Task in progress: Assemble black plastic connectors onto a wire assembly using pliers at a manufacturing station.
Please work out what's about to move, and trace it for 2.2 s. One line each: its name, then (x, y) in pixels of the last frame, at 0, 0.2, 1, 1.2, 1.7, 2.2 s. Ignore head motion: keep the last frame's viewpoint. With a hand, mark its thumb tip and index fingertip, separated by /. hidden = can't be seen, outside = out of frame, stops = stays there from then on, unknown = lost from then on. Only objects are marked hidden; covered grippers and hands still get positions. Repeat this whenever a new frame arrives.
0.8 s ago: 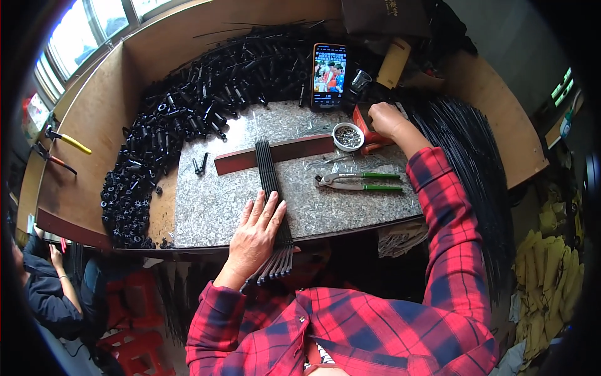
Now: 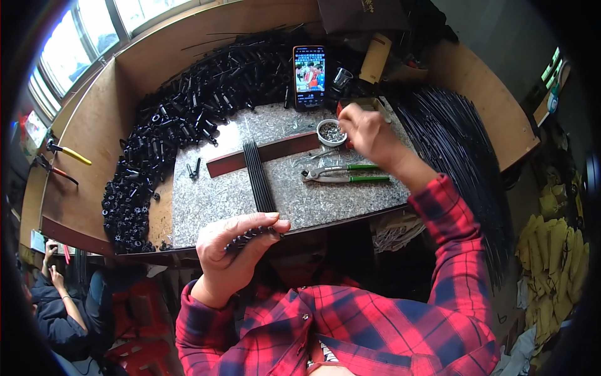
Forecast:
bundle of black metal ribs: (262, 193) (261, 195) (265, 203) (263, 202) (256, 203) (252, 201)
thin silver wire: hidden hidden hidden hidden (285, 240) (294, 223)
left hand: (274, 236)/(273, 213) (275, 235)/(272, 216) (275, 245)/(272, 229) (277, 244)/(274, 228) (291, 253)/(285, 225) (285, 244)/(284, 220)
right hand: (344, 122)/(346, 120) (327, 175)/(320, 166) (314, 243)/(278, 225) (312, 246)/(279, 227) (322, 240)/(298, 221) (335, 206)/(322, 205)

